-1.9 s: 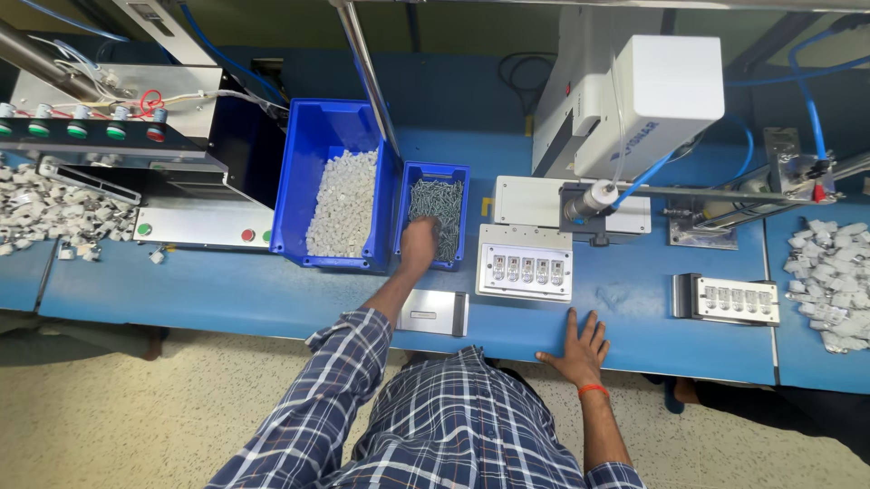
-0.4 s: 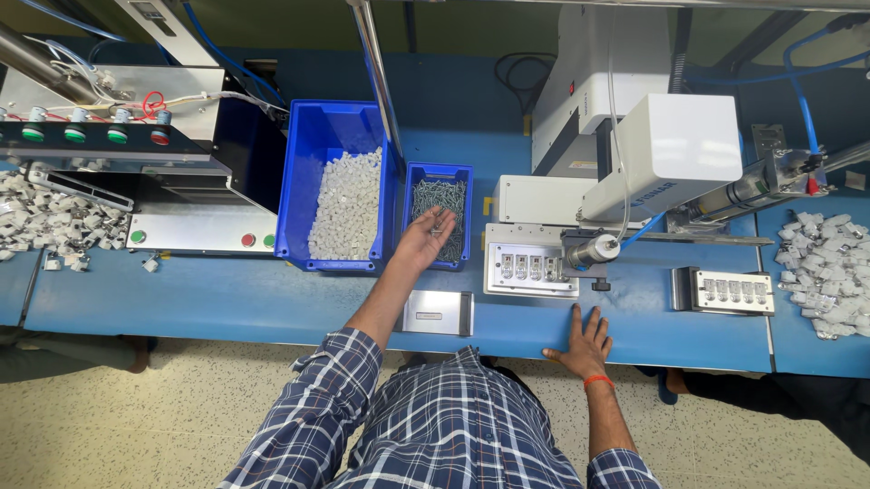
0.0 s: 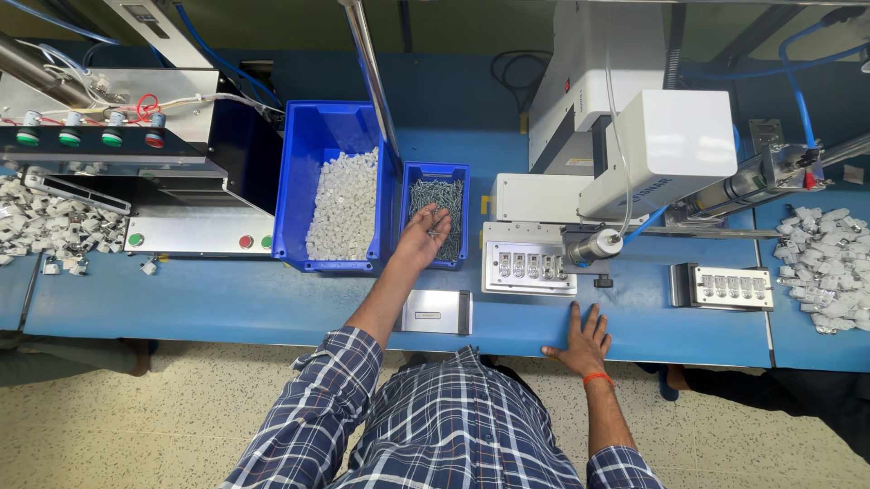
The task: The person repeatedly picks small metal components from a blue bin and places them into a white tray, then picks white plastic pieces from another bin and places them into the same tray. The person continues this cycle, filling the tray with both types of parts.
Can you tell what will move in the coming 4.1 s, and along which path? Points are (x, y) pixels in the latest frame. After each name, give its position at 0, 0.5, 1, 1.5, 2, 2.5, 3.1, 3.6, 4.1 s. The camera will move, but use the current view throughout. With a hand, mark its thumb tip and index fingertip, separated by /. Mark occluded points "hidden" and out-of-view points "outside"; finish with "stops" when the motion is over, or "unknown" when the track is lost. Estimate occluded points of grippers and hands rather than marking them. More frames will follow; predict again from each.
handful of small metal springs: (432, 228) (428, 232) (436, 254) (449, 299) (440, 304) (438, 306) (440, 299) (431, 323) (451, 320)
left hand: (427, 213)/(435, 206) (427, 208)/(430, 211) (430, 230)/(436, 235) (442, 278)/(448, 279) (435, 283)/(443, 284) (433, 286)/(445, 287) (431, 281)/(443, 276) (423, 303)/(436, 297) (461, 313)/(468, 304)
right hand: (541, 352)/(575, 302) (541, 352)/(574, 302) (532, 349)/(550, 328) (448, 324)/(455, 306) (440, 323)/(447, 313) (436, 322)/(442, 315) (443, 314)/(452, 305) (444, 263)/(452, 242) (465, 311)/(471, 302)

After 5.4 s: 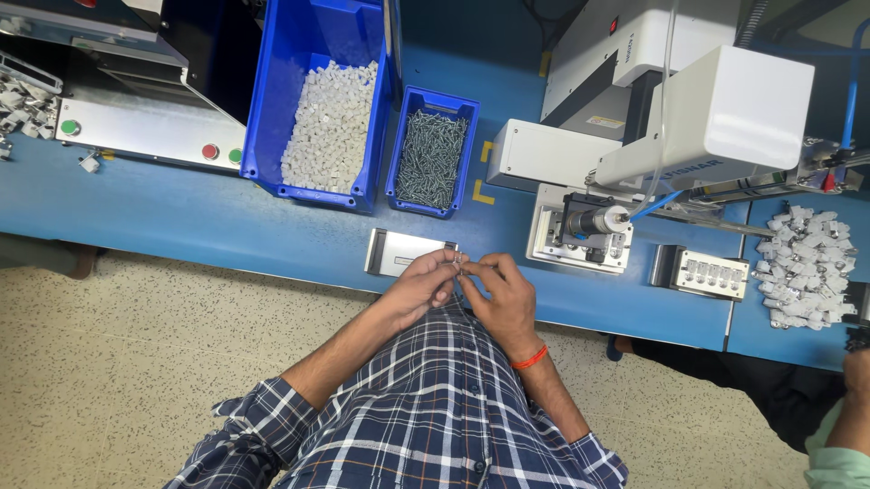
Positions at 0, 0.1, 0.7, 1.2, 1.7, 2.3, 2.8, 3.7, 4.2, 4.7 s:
handful of small metal springs: (453, 264) (454, 264) (444, 267) (451, 267) (453, 272) (458, 276) (482, 270) (467, 275) (469, 275) (451, 273)
left hand: (456, 265)/(465, 262) (457, 264)/(465, 264) (462, 269)/(460, 265) (465, 270)/(467, 268) (466, 271)/(468, 270) (470, 280)/(472, 276) (490, 278)/(494, 271) (481, 271)/(485, 279) (478, 263)/(483, 266) (453, 278)/(468, 262)
right hand: (460, 279)/(464, 266) (463, 277)/(465, 266) (516, 273)/(522, 264) (622, 247)/(629, 238) (574, 233)/(578, 228) (544, 251)/(549, 238) (512, 280)/(513, 273) (508, 269)/(509, 253) (529, 250)/(532, 243) (533, 231)/(536, 225)

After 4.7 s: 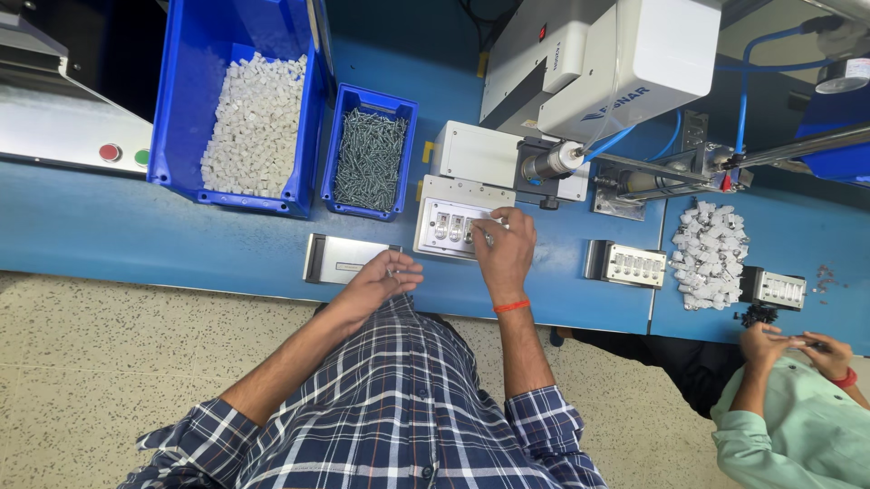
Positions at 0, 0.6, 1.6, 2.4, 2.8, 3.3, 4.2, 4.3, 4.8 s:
handful of small metal springs: (394, 274) hidden (375, 267) (379, 273) (385, 275) (386, 276) (405, 277) (406, 276) (398, 261)
left hand: (397, 280)/(411, 263) (411, 283)/(432, 241) (379, 270)/(390, 256) (391, 277)/(395, 263) (393, 276)/(399, 265) (393, 277)/(401, 269) (405, 281)/(409, 275) (403, 280)/(409, 276) (398, 254)/(408, 255)
right hand: (474, 229)/(476, 223) (416, 277)/(417, 267) (460, 225)/(462, 216) (459, 226)/(461, 219) (451, 223)/(452, 216) (461, 227)/(463, 218) (412, 277)/(409, 264) (411, 278)/(409, 267) (447, 233)/(450, 226)

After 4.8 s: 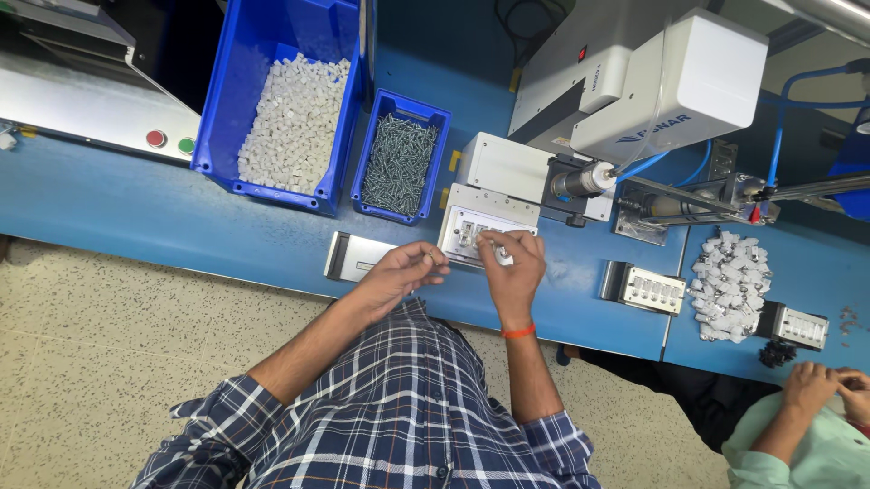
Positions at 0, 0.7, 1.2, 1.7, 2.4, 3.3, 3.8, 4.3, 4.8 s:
white five-slot tray: (488, 238) (488, 238) (488, 238) (488, 238) (491, 243) (366, 260) (348, 259) (348, 257) (342, 252)
handful of small metal springs: (430, 265) (398, 245) hidden hidden hidden hidden hidden hidden hidden
handful of small white plastic pieces: hidden hidden hidden hidden hidden hidden hidden (288, 155) (295, 195)
left hand: (431, 258)/(441, 260) (408, 242)/(415, 238) (428, 214)/(420, 189) (403, 281)/(406, 272) (368, 291)/(370, 283) (322, 182)/(312, 160) (317, 177)/(313, 165) (287, 131)/(299, 145) (295, 181)/(312, 182)
right hand: (481, 242)/(485, 235) (471, 242)/(485, 219) (471, 273)/(516, 227) (494, 272)/(554, 235) (490, 271)/(510, 197) (363, 284)/(367, 227) (354, 277)/(365, 238) (368, 272)/(376, 248) (359, 261)/(360, 248)

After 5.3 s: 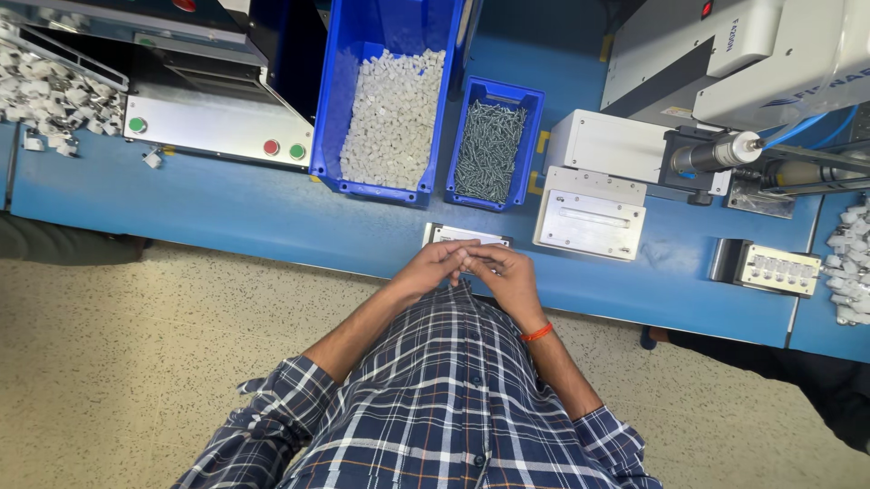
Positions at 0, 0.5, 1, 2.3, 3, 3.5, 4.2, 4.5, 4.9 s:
handful of small white plastic pieces: (458, 258) (445, 256) (437, 258) (454, 259) (437, 260) (452, 257) (433, 257) (434, 258) (441, 259)
left hand: (465, 254)/(480, 249) (448, 241)/(462, 242) (441, 242)/(456, 241) (458, 252)/(467, 247) (436, 241)/(449, 252) (448, 244)/(462, 250) (435, 244)/(449, 242) (434, 247)/(447, 244) (441, 251)/(452, 245)
right hand: (467, 261)/(464, 249) (498, 254)/(496, 246) (499, 256)/(500, 249) (488, 253)/(491, 244) (486, 253)/(489, 248) (466, 260)/(468, 247) (476, 250)/(477, 243) stops

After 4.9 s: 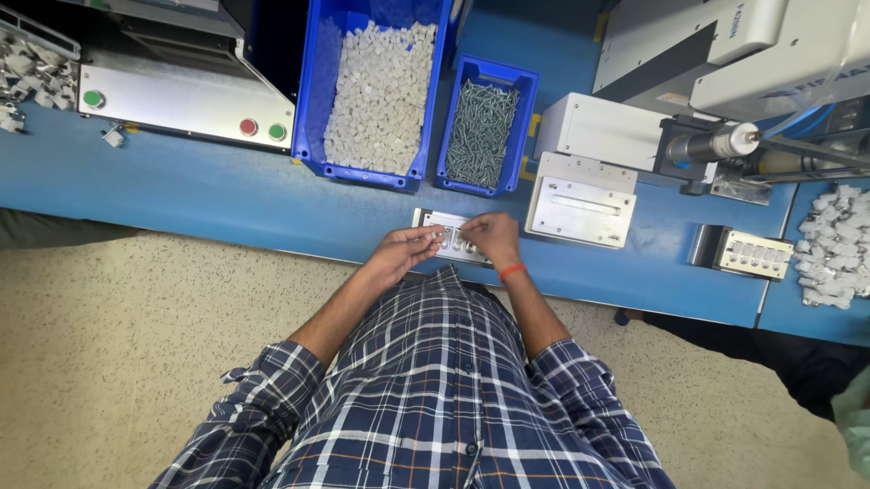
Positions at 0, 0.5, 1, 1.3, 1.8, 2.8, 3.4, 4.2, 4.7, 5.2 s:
left hand: (429, 236)/(440, 230) (439, 240)/(446, 223) (414, 233)/(421, 231) (416, 235)/(424, 230) (417, 229)/(424, 230) (375, 163)/(372, 146) (392, 225)/(398, 218) (441, 234)/(443, 219) (457, 241)/(458, 224) (420, 213)/(433, 208)
right hand: (461, 232)/(464, 226) (443, 242)/(443, 231) (451, 232)/(453, 226) (451, 231)/(454, 225) (439, 234)/(440, 215) (446, 230)/(446, 224) (443, 230)/(446, 223) (469, 240)/(476, 223) (477, 240)/(487, 225) (482, 248)/(486, 234)

